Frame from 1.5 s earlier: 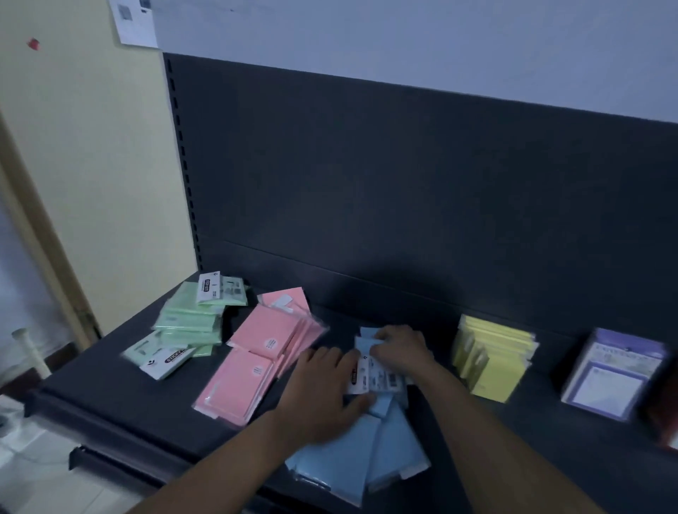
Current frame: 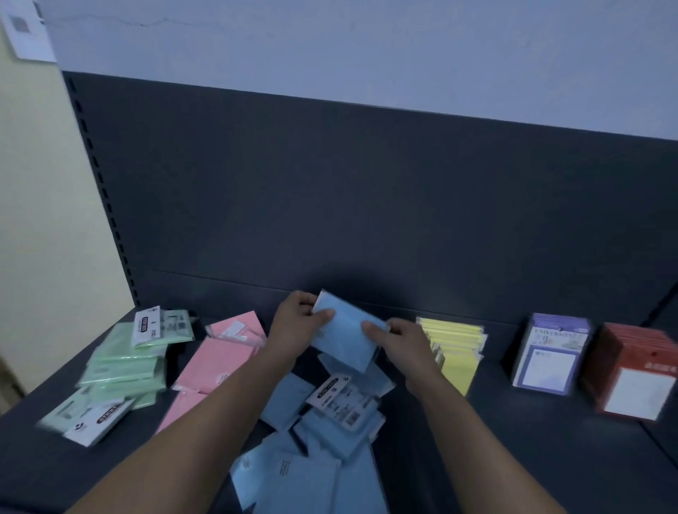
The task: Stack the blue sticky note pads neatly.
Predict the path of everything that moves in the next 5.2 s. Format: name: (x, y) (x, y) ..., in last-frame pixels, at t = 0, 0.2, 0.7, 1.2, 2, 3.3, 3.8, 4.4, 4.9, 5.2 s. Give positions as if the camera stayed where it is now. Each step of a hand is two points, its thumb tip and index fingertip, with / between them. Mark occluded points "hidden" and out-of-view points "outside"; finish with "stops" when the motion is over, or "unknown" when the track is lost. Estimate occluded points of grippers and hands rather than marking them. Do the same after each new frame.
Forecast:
large blue sticky note pad: (347, 331) (355, 354) (354, 347) (351, 344) (372, 343) (366, 353) (381, 339) (364, 304) (361, 318) (358, 318)
large blue sticky note pad: (362, 377) (362, 377) (372, 370) (352, 318) (373, 330) (375, 334) (378, 324) (362, 294) (360, 306) (359, 305)
large blue sticky note pad: (358, 482) (358, 482) (358, 482) (358, 482) (358, 482) (349, 427) (338, 335) (355, 324) (358, 336) (357, 335)
square blue sticky note pad: (339, 432) (339, 432) (339, 432) (339, 432) (347, 390) (387, 420) stops
small blue sticky note pad with barcode label: (343, 402) (343, 402) (343, 402) (343, 402) (353, 377) (384, 412) stops
left hand: (331, 310)/(322, 306) (343, 336)/(339, 330) (347, 350)/(344, 335) (333, 348)/(328, 325) (337, 395)/(338, 359) (352, 421)/(341, 385) (329, 318)/(330, 319) (338, 310)/(330, 302) (335, 341)/(336, 324) (329, 339)/(333, 324)
right hand: (364, 322)/(374, 336) (367, 346)/(382, 364) (365, 345)/(367, 329) (365, 341)/(366, 323) (386, 345)/(387, 328) (384, 349)/(383, 332) (385, 342)/(384, 328) (369, 329)/(384, 304) (376, 345)/(384, 333) (384, 343)/(382, 345)

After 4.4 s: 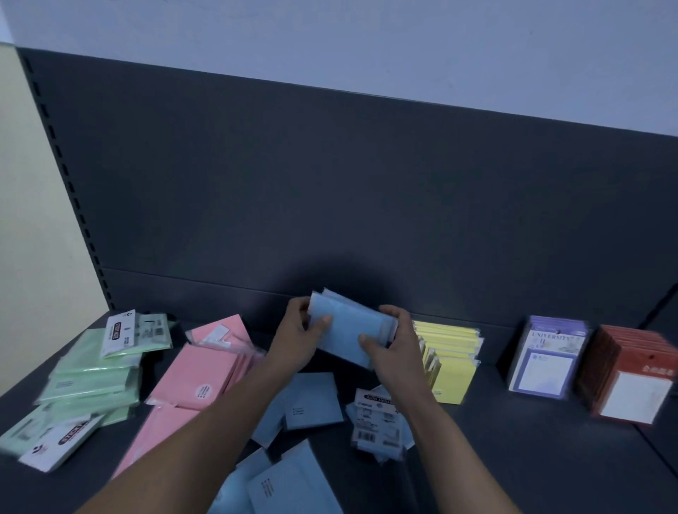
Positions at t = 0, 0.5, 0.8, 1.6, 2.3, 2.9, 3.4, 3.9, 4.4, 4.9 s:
large blue sticky note pad: (356, 307) (352, 321) (350, 321) hidden hidden hidden hidden hidden hidden hidden
large blue sticky note pad: (356, 302) (352, 315) (350, 315) hidden hidden hidden hidden hidden hidden hidden
large blue sticky note pad: (347, 331) (350, 342) (349, 341) (351, 339) stops
square blue sticky note pad: (312, 400) (312, 400) (312, 400) (312, 400) (313, 398) (310, 381) (339, 369) (350, 382) (373, 357) (362, 367)
square blue sticky note pad: (382, 431) (382, 431) (382, 431) (382, 431) (372, 435) (375, 407) (354, 394) (353, 396) (374, 370) (362, 382)
square blue sticky note pad: (291, 483) (291, 483) (291, 483) (291, 483) (291, 483) (291, 483) (291, 483) (298, 500) (323, 414) (319, 375)
left hand: (329, 313)/(320, 305) (325, 345)/(326, 327) (319, 343)/(323, 328) (313, 337)/(304, 323) (324, 386)/(326, 364) (311, 362)/(315, 343) (343, 379)/(346, 366) (302, 494)/(316, 438) (316, 395)/(314, 392) (306, 354)/(313, 358)
right hand: (361, 334)/(377, 307) (369, 350)/(377, 337) (377, 347)/(375, 350) (372, 353)/(384, 349) (378, 424)/(383, 371) (368, 387)/(381, 378) (341, 391)/(368, 348) (352, 390)/(365, 378) (374, 362)/(394, 347) (358, 376)/(375, 356)

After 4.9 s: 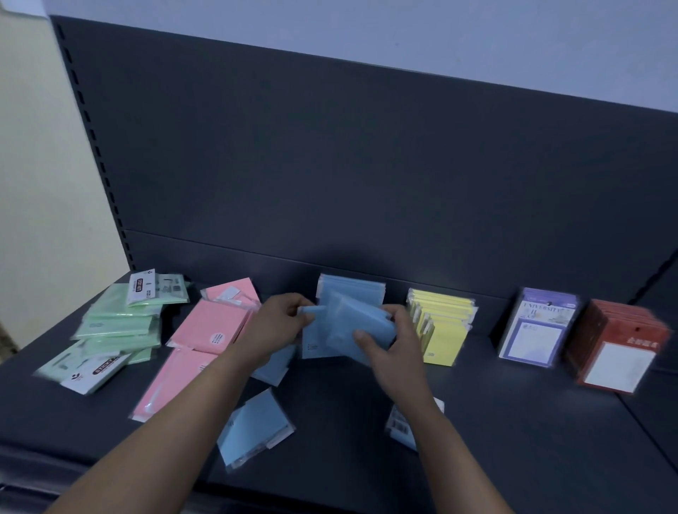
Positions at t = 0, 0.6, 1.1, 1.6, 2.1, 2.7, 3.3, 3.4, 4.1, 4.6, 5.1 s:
square blue sticky note pad: (359, 330) (356, 331) (349, 315) (347, 309) stops
square blue sticky note pad: (321, 333) (349, 310) (350, 298) (349, 297) hidden hidden hidden hidden hidden hidden hidden
small blue sticky note pad: (274, 365) (274, 365) (274, 365) (274, 365) (278, 359) (337, 368) (355, 366) (357, 354) (346, 326) (333, 321) (320, 328)
small blue sticky note pad with barcode label: (409, 424) (409, 424) (409, 424) (409, 424) (409, 424) (413, 424) (382, 360) (385, 351) (367, 340) (349, 342) (325, 356)
left hand: (310, 313)/(316, 315) (333, 331)/(334, 296) (334, 319)/(324, 307) (330, 320)/(313, 313) (278, 352)/(287, 345) (329, 388)/(323, 354) (333, 373)/(335, 347) (328, 353)/(337, 336) (330, 316)/(333, 293) (340, 336)/(347, 306) (298, 381)/(305, 324)
right hand: (356, 330)/(373, 314) (359, 331)/(388, 291) (367, 321)/(368, 322) (363, 315)/(372, 313) (375, 371)/(368, 356) (378, 403)/(396, 379) (371, 366)/(369, 352) (378, 357)/(379, 360) (375, 319)/(367, 325) (362, 320)/(360, 319) (323, 359)/(330, 345)

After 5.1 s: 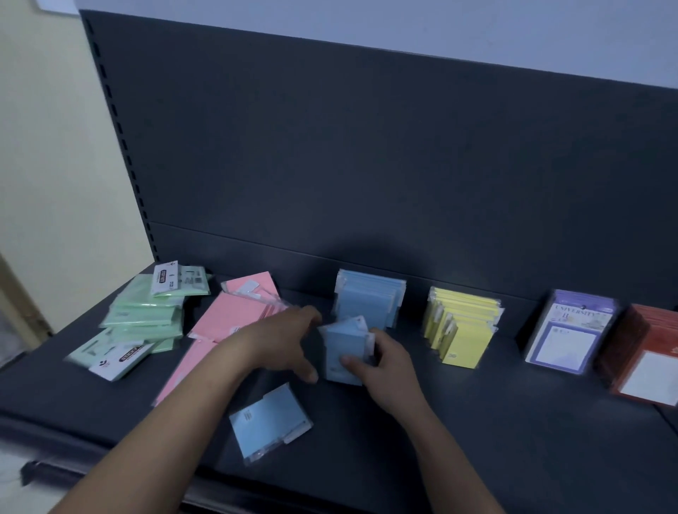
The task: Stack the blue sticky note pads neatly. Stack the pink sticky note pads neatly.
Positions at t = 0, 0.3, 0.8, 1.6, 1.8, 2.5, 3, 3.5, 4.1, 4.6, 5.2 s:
square blue sticky note pad: (362, 307) (362, 307) (362, 307) (362, 307) (362, 307) (362, 307) (362, 307) (364, 289) (355, 288) hidden hidden
small blue sticky note pad: (346, 331) (317, 365) (336, 379) (364, 336) (365, 327) hidden hidden hidden hidden hidden hidden
small blue sticky note pad with barcode label: (345, 355) (333, 365) (353, 363) (361, 333) (362, 329) hidden hidden hidden hidden hidden hidden
small blue sticky note pad: (269, 422) (269, 423) (319, 362) (360, 355) (360, 350) (361, 324) stops
left hand: (316, 377)/(324, 320) (276, 431)/(282, 382) (320, 357)/(320, 352) (353, 366)/(361, 318) (349, 352)/(349, 320) (354, 327)/(339, 287) (353, 331)/(349, 296) (356, 338)/(348, 283) (348, 330)/(341, 286) (267, 309)/(267, 287) (195, 321)/(201, 310)
right hand: (342, 356)/(349, 342) (331, 364)/(337, 345) (344, 358)/(345, 341) (367, 362)/(376, 313) (372, 355)/(379, 318) (371, 326)/(393, 304) (364, 330)/(388, 299) (360, 336)/(393, 294) (356, 324)/(395, 288) (308, 330)/(318, 288) (254, 330)/(264, 323)

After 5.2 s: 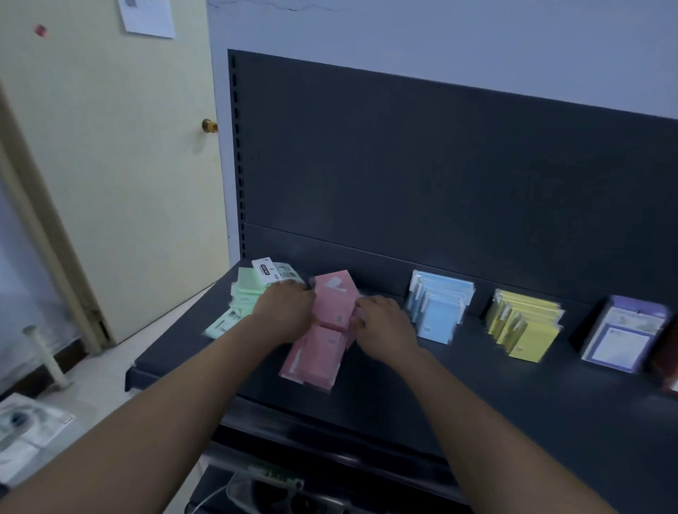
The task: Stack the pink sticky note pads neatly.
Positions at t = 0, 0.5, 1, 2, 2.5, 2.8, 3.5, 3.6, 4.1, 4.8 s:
square pink sticky note pad: (333, 307) (333, 309) (348, 336) (348, 317) (377, 321) (380, 326) (403, 338) (403, 351) (383, 368) (383, 368)
bunch of large pink sticky note pads: (361, 313) (361, 313) (361, 313) (361, 313) (361, 313) (361, 313) (354, 333) (352, 323) (360, 301) (356, 273)
pink sticky note pad with white hang tab: hidden hidden hidden (386, 372) (386, 372) (386, 372) (382, 316) (386, 307) (394, 294) (400, 277)
long pink sticky note pad: (317, 357) (319, 357) (305, 385) (300, 381) (297, 374) (303, 353) (306, 326) stops
left hand: (307, 307)/(306, 299) (322, 320)/(317, 298) (322, 339)/(340, 314) (343, 309)/(347, 297) (335, 374)/(336, 314) (350, 344)/(341, 316) (355, 322)/(354, 311) (352, 314)/(355, 303) (356, 297)/(362, 278) (352, 259)/(352, 256)
right hand: (356, 317)/(359, 312) (334, 282)/(344, 292) (350, 310)/(358, 320) (384, 298)/(380, 324) (395, 306)/(389, 303) (408, 314)/(394, 316) (427, 328)/(418, 329) (420, 334)/(414, 340) (396, 301)/(407, 280) (398, 289)/(404, 302)

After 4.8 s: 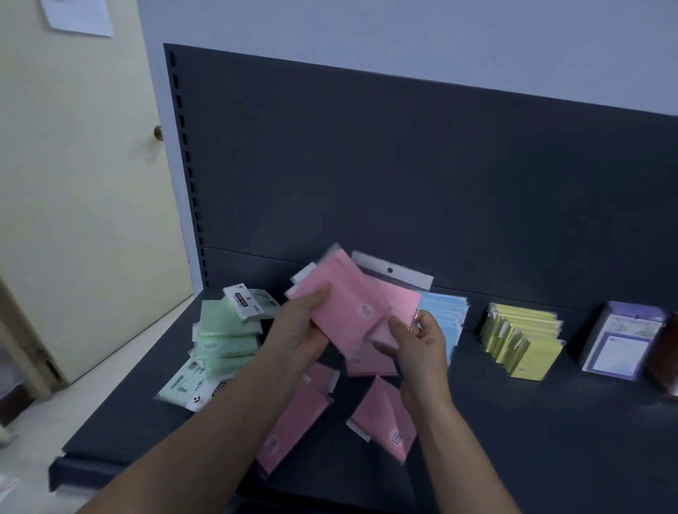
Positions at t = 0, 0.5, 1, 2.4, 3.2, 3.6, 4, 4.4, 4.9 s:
bunch of large pink sticky note pads: (339, 302) (328, 301) (329, 329) (313, 287) (338, 297) (333, 294) (348, 307) (353, 299) (363, 310)
pink sticky note pad with white hang tab: (391, 305) (395, 291) (347, 293) (356, 295) (357, 274) (381, 289) (384, 282) (397, 287) (370, 281)
left hand: (335, 288)/(333, 282) (322, 286)/(318, 282) (331, 306)/(340, 284) (287, 262)/(307, 270) (323, 294)/(315, 283) (329, 282)/(323, 251) (344, 290)/(315, 255) (331, 306)/(343, 287) (355, 316)/(341, 274)
right hand: (389, 317)/(396, 332) (406, 293)/(399, 309) (344, 303)/(377, 277) (357, 304)/(352, 299) (347, 307)/(356, 289) (361, 296)/(369, 300) (360, 299)/(371, 291) (375, 292)/(382, 290) (357, 310)/(389, 281)

